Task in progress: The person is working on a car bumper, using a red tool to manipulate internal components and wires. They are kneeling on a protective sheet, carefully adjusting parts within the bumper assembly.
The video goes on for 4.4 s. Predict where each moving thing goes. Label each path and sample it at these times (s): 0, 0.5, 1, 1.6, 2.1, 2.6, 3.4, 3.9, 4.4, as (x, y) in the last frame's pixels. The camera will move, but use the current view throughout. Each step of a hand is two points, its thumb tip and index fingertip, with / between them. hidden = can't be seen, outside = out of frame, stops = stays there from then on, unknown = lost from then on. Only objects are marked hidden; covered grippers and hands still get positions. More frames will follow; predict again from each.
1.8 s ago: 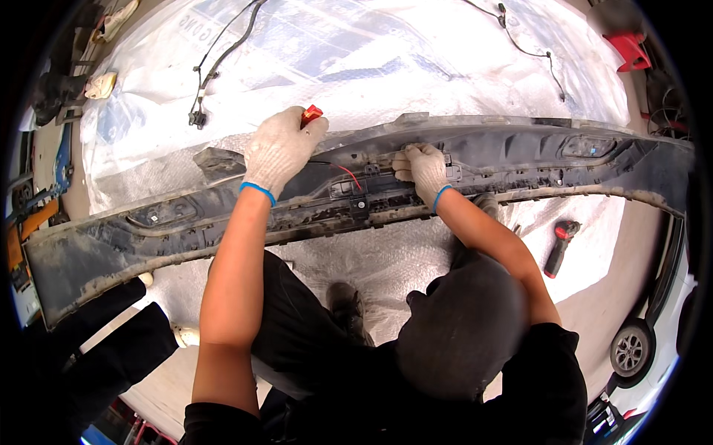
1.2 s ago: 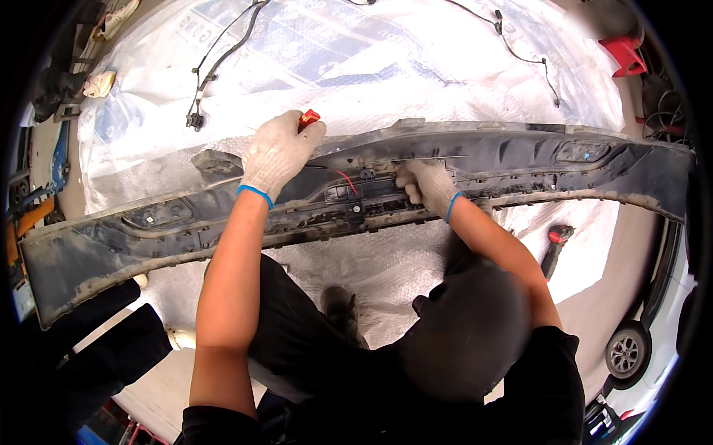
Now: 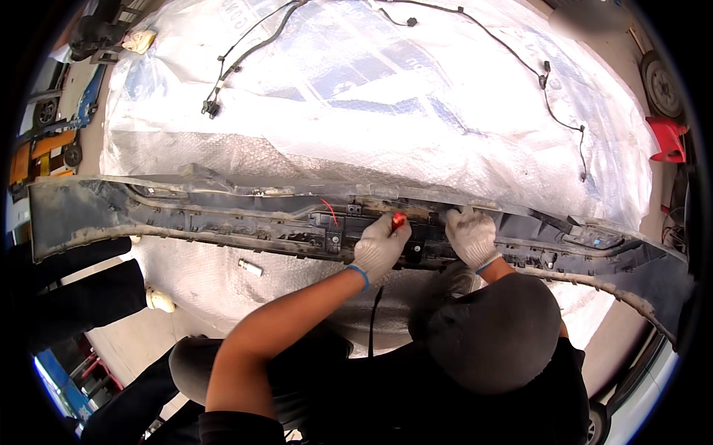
red lighter: (399, 219) (402, 199) (411, 227) (324, 228) (310, 225) (294, 222) (278, 225) stops
thin metal wire: hidden hidden hidden hidden (379, 202) (349, 217) (321, 222) stops
dusty black car bumper: (365, 227) (356, 227) (341, 226) (352, 226) (325, 243) stops
left hand: (404, 226)/(401, 229) (406, 208)/(404, 202) (408, 231)/(400, 228) (331, 235)/(324, 241) (311, 214)/(308, 239) (294, 208)/(294, 237) (267, 199)/(296, 240) (275, 206)/(297, 240) (275, 207)/(298, 245)
right hand: (451, 220)/(457, 220) (452, 218)/(456, 210) (429, 212)/(431, 207) (411, 211)/(408, 193) (402, 211)/(394, 204) (379, 229)/(374, 224) (355, 239)/(352, 233) (355, 238)/(351, 229) (353, 235)/(351, 225)

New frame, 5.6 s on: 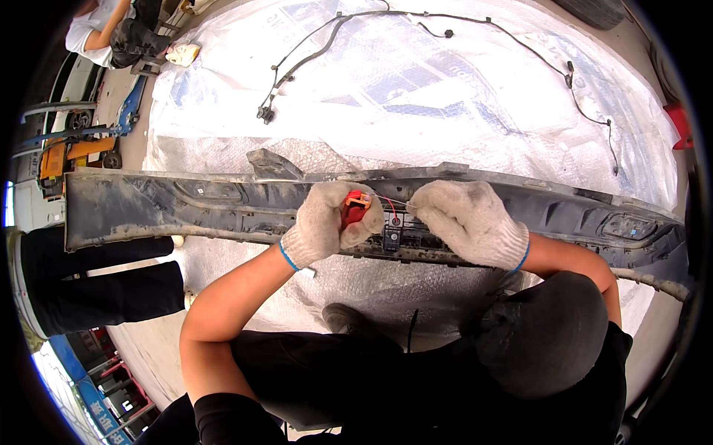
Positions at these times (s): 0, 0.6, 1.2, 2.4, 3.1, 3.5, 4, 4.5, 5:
red lighter: (355, 206) (356, 205) (356, 204) (340, 144) (342, 145) (343, 145) stops
thin metal wire: (393, 201) (394, 200) (397, 201) hidden hidden hidden hidden (425, 200) hidden
dusty black car bumper: (401, 216) (401, 216) (401, 216) (424, 215) (429, 216) (428, 216) stops
left hand: (350, 186)/(365, 226) (351, 179)/(369, 223) (351, 184)/(368, 223) (351, 151)/(335, 145) (354, 153)/(337, 146) (354, 153)/(337, 148) (360, 152)/(342, 150) stops
right hand: (423, 213)/(417, 208) (422, 210)/(421, 207) (423, 211)/(422, 208) (450, 203)/(452, 198) (445, 203)/(448, 197) (446, 201)/(448, 195) (443, 210)/(446, 209) (447, 207)/(447, 198) (451, 205)/(452, 199)

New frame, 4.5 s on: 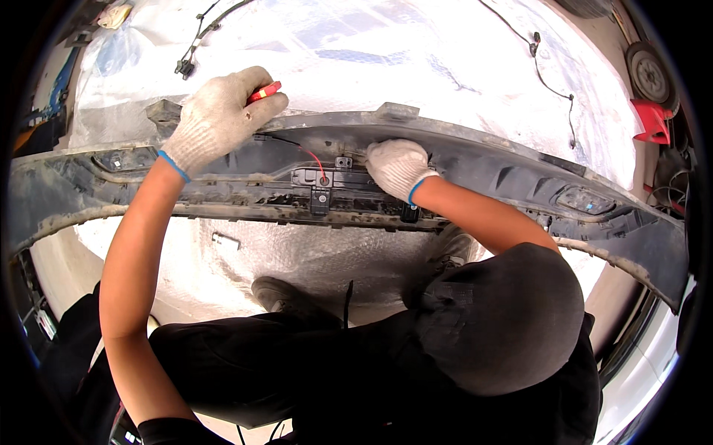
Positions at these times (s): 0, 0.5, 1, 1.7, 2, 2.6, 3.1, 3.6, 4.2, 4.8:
red lighter: (265, 91) (266, 91) (267, 90) (271, 92) (272, 91) (266, 89) (306, 162) (317, 192) (308, 209) (289, 198)
thin metal wire: (359, 157) hidden hidden hidden hidden hidden (369, 172) (349, 190) (360, 176) (330, 179)
dusty black car bumper: (359, 175) (357, 174) (356, 174) (352, 175) (353, 175) (353, 175) (341, 176) stops
left hand: (280, 100)/(262, 91) (280, 100)/(263, 91) (282, 100)/(263, 92) (283, 99)/(267, 91) (284, 100)/(269, 91) (282, 95)/(265, 88) (306, 162)/(311, 144) (322, 200)/(315, 191) (289, 218)/(295, 205) (303, 190)/(316, 210)
right hand: (385, 165)/(384, 155) (389, 163)/(390, 156) (385, 162)/(387, 154) (376, 159)/(385, 156) (381, 158)/(387, 153) (379, 157)/(388, 155) (397, 175)/(397, 171) (376, 187)/(379, 182) (388, 185)/(376, 171) (349, 184)/(340, 192)

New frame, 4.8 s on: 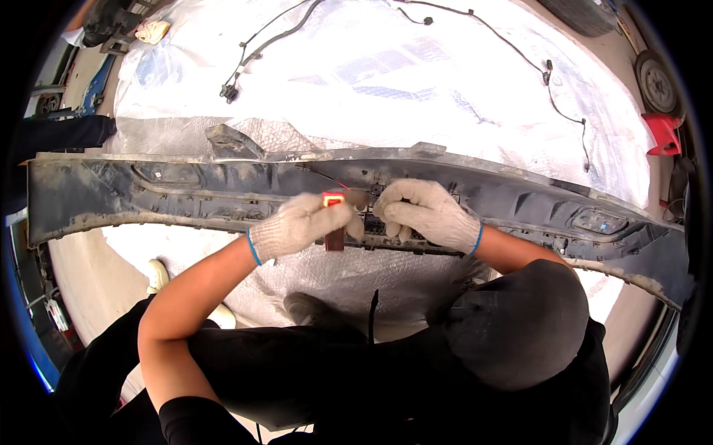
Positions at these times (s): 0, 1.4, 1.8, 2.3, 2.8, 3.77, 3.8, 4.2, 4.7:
red lighter: (334, 218) (356, 234) (362, 242) (372, 203) (389, 201) (384, 136) (387, 134) (396, 122) (385, 141)
thin metal wire: (370, 204) (321, 200) (330, 204) (340, 209) (350, 208) (345, 167) (346, 165) (346, 161) (350, 150)
left hand: (348, 211)/(356, 230) (302, 210)/(309, 199) (312, 213)/(325, 213) (311, 212)/(319, 215) (318, 213)/(325, 215) (334, 188)/(345, 187) stops
right hand: (386, 208)/(378, 215) (368, 236)/(357, 224) (368, 245)/(352, 238) (371, 214)/(371, 212) (385, 175)/(376, 210) (345, 155)/(346, 160) (346, 151)/(347, 159) (352, 136)/(347, 145) (345, 161)/(338, 163)

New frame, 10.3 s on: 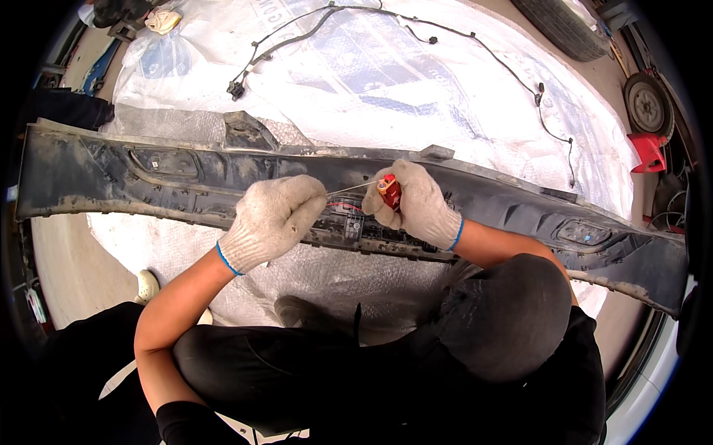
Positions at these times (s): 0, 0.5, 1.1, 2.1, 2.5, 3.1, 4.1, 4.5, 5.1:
red lighter: (389, 190) (388, 192) hidden hidden (416, 230) stops
dusty black car bumper: (375, 216) (375, 216) (381, 209) (387, 211) stops
left hand: (316, 201)/(317, 197) (316, 201)/(317, 198) (324, 186)/(328, 180) (330, 186)/(332, 182) (330, 187)/(332, 182) (333, 186)/(328, 186) (340, 177)/(337, 179) stops
right hand: (389, 165)/(374, 200) (390, 171)/(372, 201) (411, 227)/(413, 234) (409, 230)/(412, 240) stops

